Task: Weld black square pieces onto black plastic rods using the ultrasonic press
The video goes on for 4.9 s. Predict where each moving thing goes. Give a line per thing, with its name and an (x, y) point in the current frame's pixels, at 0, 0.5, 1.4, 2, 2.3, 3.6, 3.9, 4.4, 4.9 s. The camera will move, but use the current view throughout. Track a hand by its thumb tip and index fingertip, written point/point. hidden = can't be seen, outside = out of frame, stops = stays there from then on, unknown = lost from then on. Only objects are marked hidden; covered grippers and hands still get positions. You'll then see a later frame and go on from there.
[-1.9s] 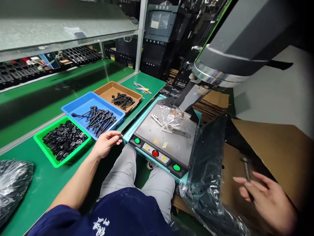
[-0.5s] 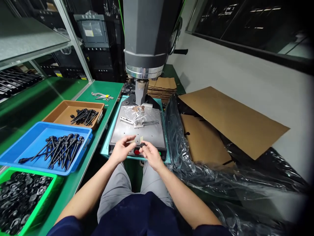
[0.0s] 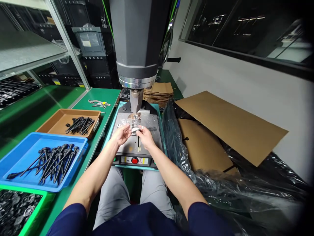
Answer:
black plastic rod: (138, 139) (135, 118) (134, 119) (132, 119) (132, 119) (132, 119) (132, 119) (132, 119) (131, 116)
left hand: (130, 123)/(128, 124) (134, 121)/(131, 122) (135, 125)/(132, 125) (134, 127)/(130, 127) (128, 132)/(126, 132) (113, 156)/(108, 147) (118, 140)/(116, 136) (133, 125)/(130, 125) (131, 122)/(128, 119)
right hand: (136, 130)/(137, 127) (136, 118)/(136, 114) unknown

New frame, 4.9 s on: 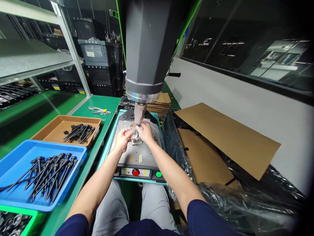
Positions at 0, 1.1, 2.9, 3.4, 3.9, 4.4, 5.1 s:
black plastic rod: (139, 127) (138, 174) hidden hidden hidden hidden hidden
black plastic rod: hidden hidden hidden hidden (172, 229) (133, 193) (137, 190)
black square piece: hidden hidden hidden outside (110, 185) (127, 189) (135, 187)
left hand: (134, 131)/(131, 129) (126, 151)/(125, 146) outside outside (111, 192)/(113, 182) (128, 196)/(128, 185) (133, 192)/(133, 181)
right hand: (137, 127)/(138, 123) (136, 159)/(139, 152) unknown

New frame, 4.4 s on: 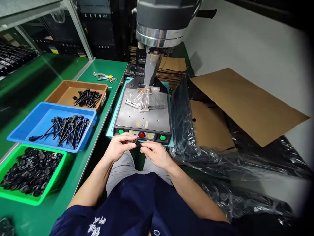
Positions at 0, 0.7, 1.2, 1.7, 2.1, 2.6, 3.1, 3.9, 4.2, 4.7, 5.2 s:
black plastic rod: (140, 144) (143, 143) (151, 136) (150, 131) (148, 139) (143, 130) (146, 126) (146, 99) stops
black square piece: (136, 141) (146, 139) (154, 133) (152, 127) (148, 126) (145, 123) (153, 116) (148, 87) stops
clear plastic film: (146, 100) (146, 100) (146, 100) (146, 100) (146, 100) (146, 100) (146, 100) (143, 91) (142, 90) (141, 92) (143, 98)
left hand: (137, 145)/(136, 138) (141, 143)/(141, 136) (154, 139)/(152, 129) (150, 133)/(149, 128) (147, 131)/(146, 126) (145, 126)/(147, 127) (139, 107)/(135, 107) (143, 86)/(135, 81) (142, 84)/(134, 79) (141, 88)/(134, 83) (141, 98)/(132, 91)
right hand: (141, 148)/(142, 154) (145, 145)/(144, 153) (150, 138)/(146, 138) (148, 134)/(147, 135) (145, 134)/(148, 134) (147, 126)/(144, 122) (152, 118)/(152, 116) (148, 91)/(146, 89) (145, 90)/(146, 89) (147, 89)/(147, 91) (153, 103)/(154, 98)

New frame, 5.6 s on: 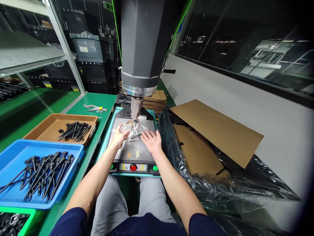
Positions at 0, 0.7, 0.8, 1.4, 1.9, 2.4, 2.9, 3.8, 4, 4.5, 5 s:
black plastic rod: (134, 127) (134, 127) (134, 127) (134, 127) (134, 127) (134, 127) (134, 127) (136, 125) (135, 125) (136, 124) (141, 149)
black square piece: (135, 121) (135, 121) (135, 121) (135, 121) hidden hidden hidden (136, 122) (136, 121) (137, 122) (143, 150)
left hand: (130, 131)/(122, 123) (131, 130)/(122, 124) (131, 130)/(123, 125) (109, 164)/(104, 155) (111, 168)/(106, 157) (112, 169)/(105, 158) (124, 137)/(121, 135) (133, 125)/(126, 118) (132, 123)/(126, 116) (131, 123)/(125, 117) (128, 146)/(122, 139)
right hand: (153, 130)/(150, 130) (157, 127)/(151, 128) (156, 129)/(149, 131) (157, 167)/(163, 157) (156, 170)/(164, 160) (155, 171)/(164, 158) (146, 156)/(145, 153) (135, 124)/(136, 119) (134, 122)/(134, 119) (137, 124)/(136, 121) (141, 152)/(140, 145)

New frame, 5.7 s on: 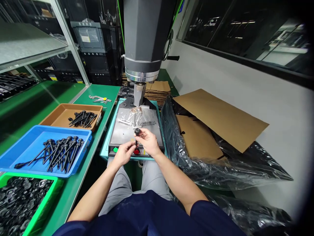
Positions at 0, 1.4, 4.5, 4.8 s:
black plastic rod: (137, 136) (116, 145) hidden hidden
black plastic rod: hidden hidden (198, 126) (140, 151)
black square piece: (137, 132) (114, 135) hidden hidden
black square piece: hidden hidden (98, 151) (119, 149)
left hand: (137, 147)/(139, 147) (119, 158)/(119, 155) (99, 155)/(99, 148) (120, 153)/(118, 146)
right hand: (136, 138)/(136, 131) (112, 148)/(116, 146) (190, 123)/(195, 123) (137, 154)/(137, 149)

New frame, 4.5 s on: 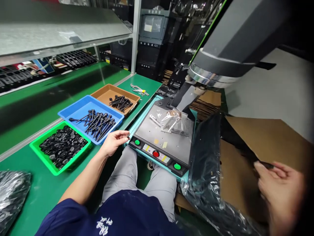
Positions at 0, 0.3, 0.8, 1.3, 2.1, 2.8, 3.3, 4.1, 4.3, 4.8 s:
black plastic rod: (267, 168) (168, 156) (158, 152) (160, 152) (170, 137) (179, 114) stops
black square piece: (128, 135) (149, 143) (156, 149) (159, 150) (173, 126) (180, 112) stops
clear plastic film: (173, 122) (173, 122) (173, 122) (173, 122) (174, 116) (175, 111) (174, 115) (173, 118) stops
left hand: (129, 139)/(129, 133) (149, 147)/(148, 140) (154, 153)/(154, 148) (158, 153)/(159, 148) (173, 119)/(164, 108) (178, 114)/(167, 101) (177, 116)/(167, 103) (177, 118)/(166, 107) (177, 117)/(167, 109) (162, 123)/(156, 114)
right hand: (251, 158)/(260, 162) (165, 158)/(165, 152) (156, 154)/(154, 148) (158, 152)/(158, 149) (170, 126)/(170, 123) (176, 111)/(179, 109) (179, 110)/(178, 110) (178, 123)/(178, 119) (176, 125)/(175, 121) (183, 147)/(181, 143)

